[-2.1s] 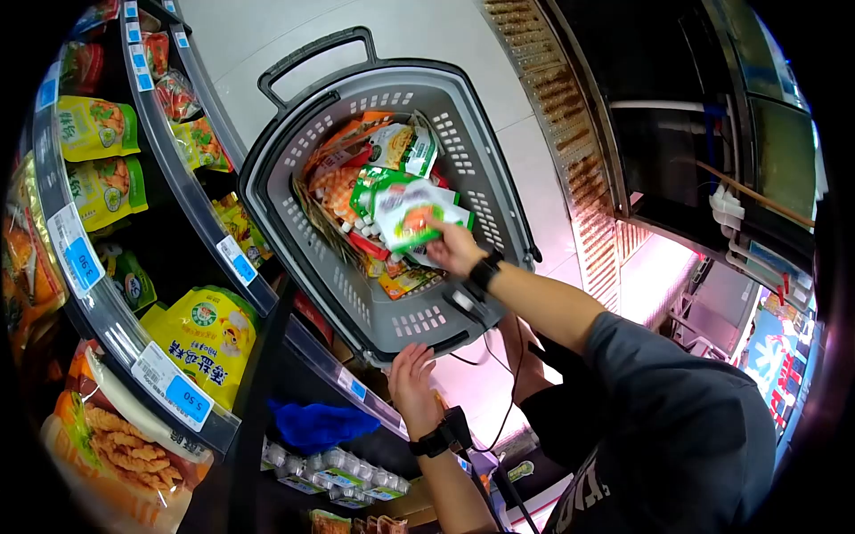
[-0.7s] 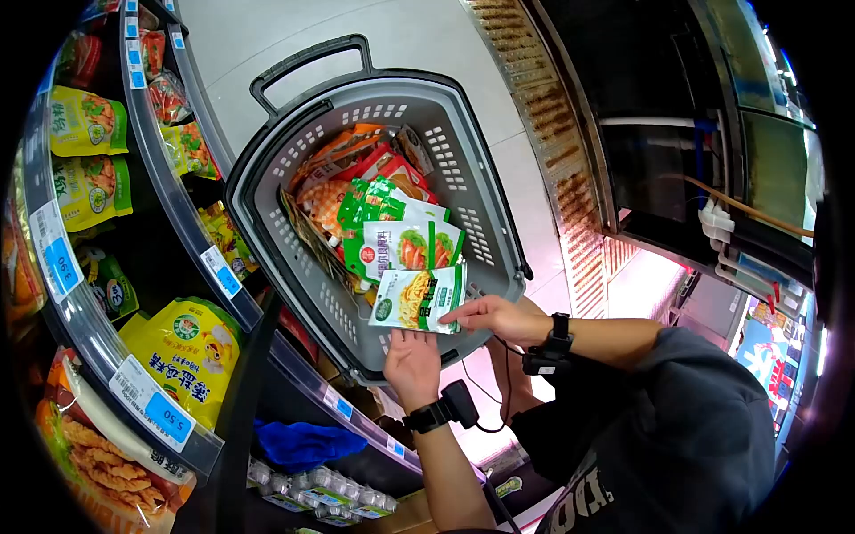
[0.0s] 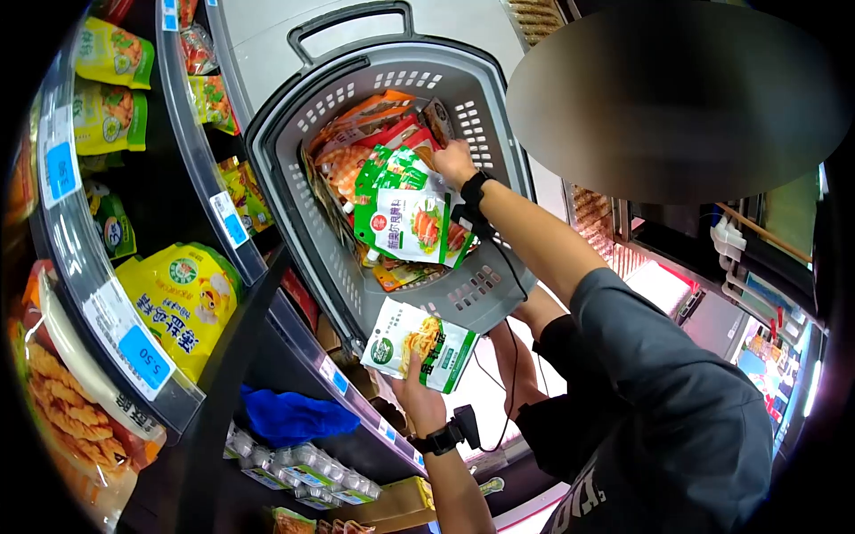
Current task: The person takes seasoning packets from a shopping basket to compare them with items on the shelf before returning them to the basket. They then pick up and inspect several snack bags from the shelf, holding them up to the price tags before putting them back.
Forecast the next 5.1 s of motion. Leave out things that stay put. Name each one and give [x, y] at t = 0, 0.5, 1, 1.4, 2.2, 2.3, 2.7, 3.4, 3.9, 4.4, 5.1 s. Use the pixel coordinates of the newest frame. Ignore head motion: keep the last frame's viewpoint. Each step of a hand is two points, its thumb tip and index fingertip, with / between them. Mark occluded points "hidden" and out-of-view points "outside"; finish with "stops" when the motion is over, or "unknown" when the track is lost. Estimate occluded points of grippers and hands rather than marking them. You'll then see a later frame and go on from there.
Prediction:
white and green enoki mushroom packet: [419, 346] [433, 426] outside hidden hidden hidden hidden hidden hidden hidden hidden
white and green enoki mushroom packet: [438, 125] [626, 527] hidden hidden hidden hidden hidden hidden hidden hidden hidden
bunch of green and white marinade pouches: [452, 240] [452, 240] [452, 240] [452, 240] [452, 240] [452, 240] [452, 240] [452, 240] [452, 240] [452, 240] [433, 263]
left hand: [415, 352]/[403, 340] [440, 459]/[427, 438] unknown
right hand: [438, 149]/[447, 143] [523, 277]/[508, 262] unknown

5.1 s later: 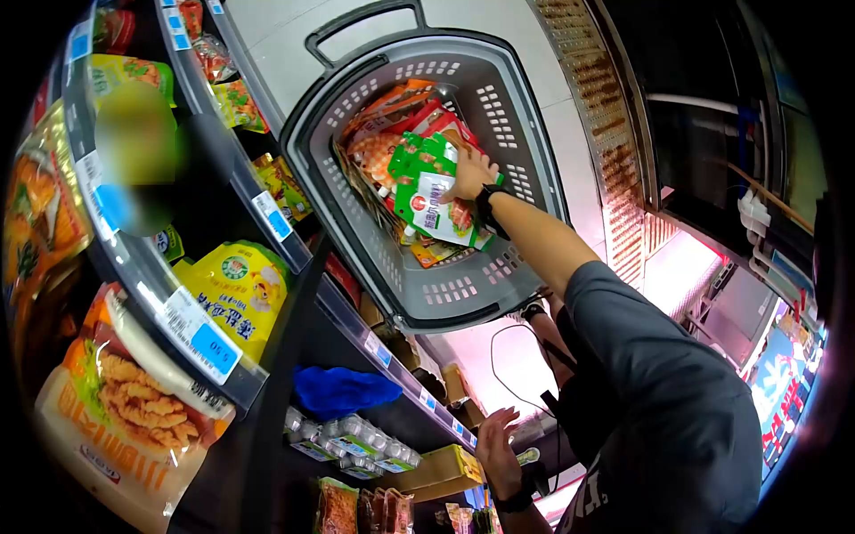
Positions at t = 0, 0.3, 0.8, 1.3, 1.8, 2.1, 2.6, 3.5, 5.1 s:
green and white marinade spout pouch: [436, 206] [443, 217] [449, 216] [614, 481] outside outside outside outside hidden
bunch of green and white marinade pouches: [483, 255] [460, 250] [458, 262] [610, 509] outside outside outside outside hidden
left hand: [499, 419]/[504, 409] [504, 419]/[507, 405] [513, 425]/[515, 413] outside outside outside outside outside unknown
right hand: [445, 200]/[465, 149] [453, 214]/[479, 192] [459, 213]/[468, 177] [640, 482]/[633, 444] unknown

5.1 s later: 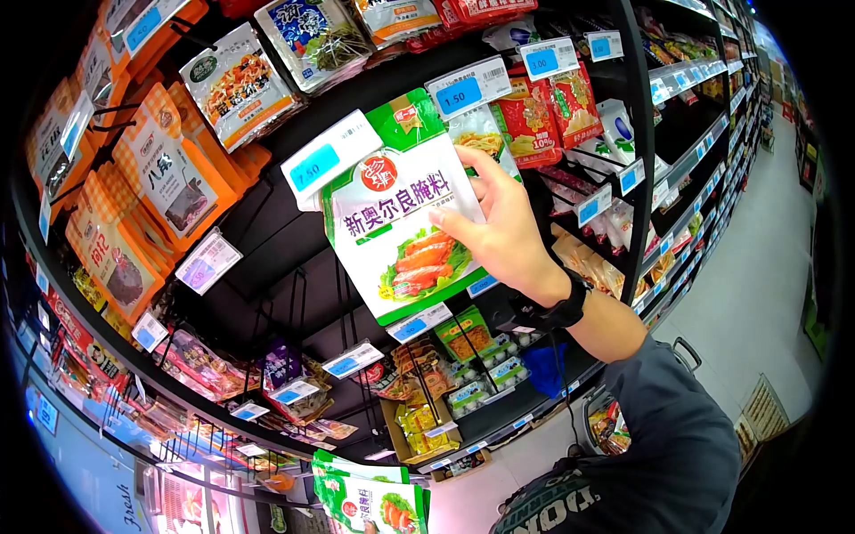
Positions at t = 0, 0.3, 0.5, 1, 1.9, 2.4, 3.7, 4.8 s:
green and white marinade spout pouch: [401, 211] [406, 222] [406, 217] [406, 221] [392, 208] [372, 188] [352, 199] [352, 199]
green and white marinade spout pouch: hidden hidden hidden [382, 508] [390, 503] [399, 501] [445, 457] [421, 459]
bunch of green and white marinade pouches: hidden hidden hidden [370, 471] [381, 467] [389, 459] [389, 416] [359, 428]
right hand: [435, 208]/[440, 154] [436, 216]/[439, 162] [434, 213]/[439, 163] [429, 217]/[434, 176] [406, 191]/[410, 158] [386, 188]/[385, 184] [453, 463]/[453, 437] [435, 448]/[422, 424]

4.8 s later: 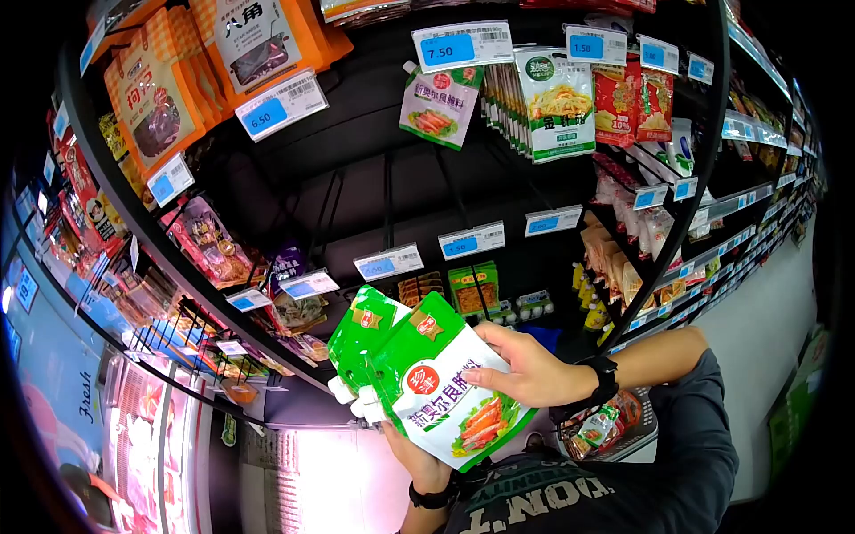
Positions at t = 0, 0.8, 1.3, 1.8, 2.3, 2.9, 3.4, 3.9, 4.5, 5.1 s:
green and white marinade spout pouch: [448, 384] [523, 172] [520, 151] [496, 129] [493, 135] [476, 132] [453, 105] [427, 108] [455, 107] [455, 107]
bunch of green and white marinade pouches: [374, 340] [269, 338] [415, 61] [362, 16] [368, 11] [369, 13] [390, 42] [269, 370] [416, 312] [494, 282]
blue and white 7.50 price tag: [462, 45] [462, 45] [467, 35] [441, 6] [440, 6] [437, 8] [453, 15] [461, 47] stops
left hand: [395, 407]/[393, 386] [256, 342]/[274, 251] [332, 74]/[400, 33] [327, 5]/outside [327, 2]/outside [337, 3]/outside [325, 30]/outside [270, 400]/[271, 296] [414, 368]/[367, 334] [471, 322]/[464, 305]
right hand: [469, 374]/[458, 345] [551, 141]/[543, 116] [551, 131]/[552, 103] [538, 120]/[538, 96] [533, 121]/[534, 105] [511, 107]/[513, 94] [476, 99]/[480, 95] [457, 92]/[464, 88] [485, 220]/[448, 215] [543, 318]/[544, 257]

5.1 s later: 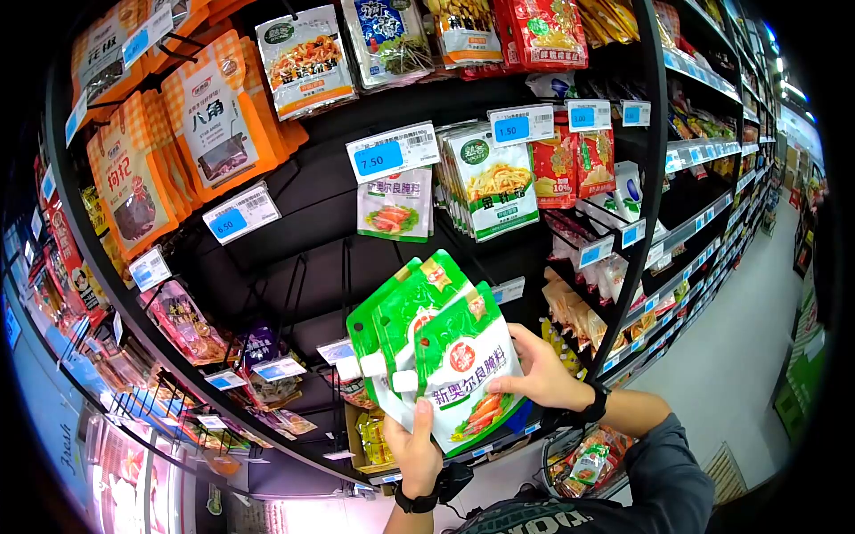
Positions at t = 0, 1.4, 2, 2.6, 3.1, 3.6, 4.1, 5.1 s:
bunch of green and white marinade pouches: [441, 360] [443, 369] [444, 376] [442, 379] [446, 379] [455, 386] [467, 356] [441, 224]
blue and white 7.50 price tag: [393, 152] [393, 152] [393, 152] [393, 152] [393, 152] [393, 152] [393, 152] [384, 118]
left hand: [422, 398]/[416, 383] [418, 411]/[430, 391] [446, 421]/[434, 402] [461, 430]/[430, 399] [463, 422]/[434, 400] [472, 430]/[446, 410] [472, 407]/[456, 383] [387, 122]/[369, 127]
right hand: [490, 387]/[487, 332] [474, 367]/[479, 326] [477, 390]/[468, 358] [484, 389]/[474, 370] [491, 392]/[488, 365] [483, 400]/[497, 350] [490, 392]/[484, 344] [455, 249]/[450, 212]

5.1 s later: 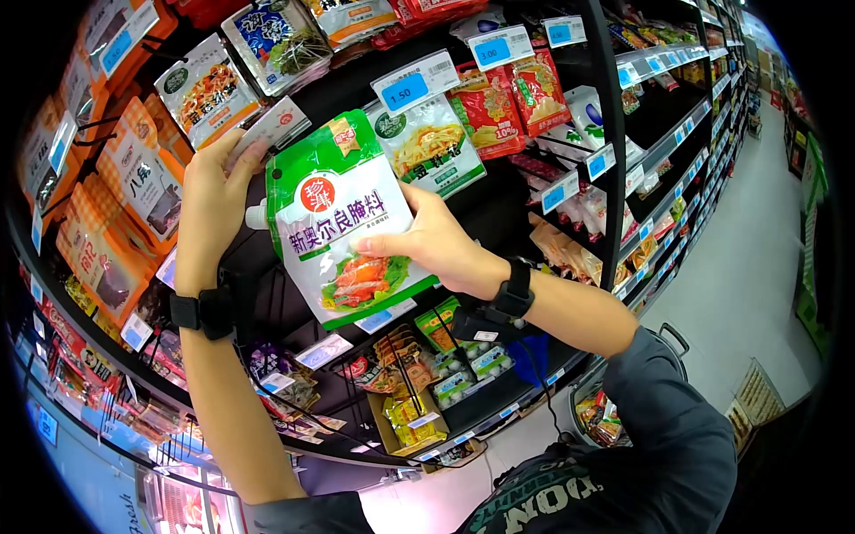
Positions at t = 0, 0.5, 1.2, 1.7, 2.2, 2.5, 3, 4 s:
bunch of green and white marinade pouches: [345, 220] [342, 224] [345, 211] [350, 218] [347, 229] [349, 231] [352, 222] [362, 202]
blue and white 7.50 price tag: [269, 132] [273, 134] [275, 136] [275, 151] [287, 161] stops
left hand: [264, 139]/[256, 148] [268, 141]/[266, 156] [266, 143]/[269, 140] [250, 179]/[252, 147] [277, 175]/[289, 177] [283, 171]/[294, 161] [287, 171]/[295, 167] [312, 176]/[310, 176]
right hand: [361, 243]/[356, 203] [360, 239]/[361, 204] [360, 227]/[361, 197] [372, 215]/[359, 204] [375, 226]/[362, 203] [373, 226]/[360, 205] [368, 226]/[360, 195] [360, 212]/[354, 183]

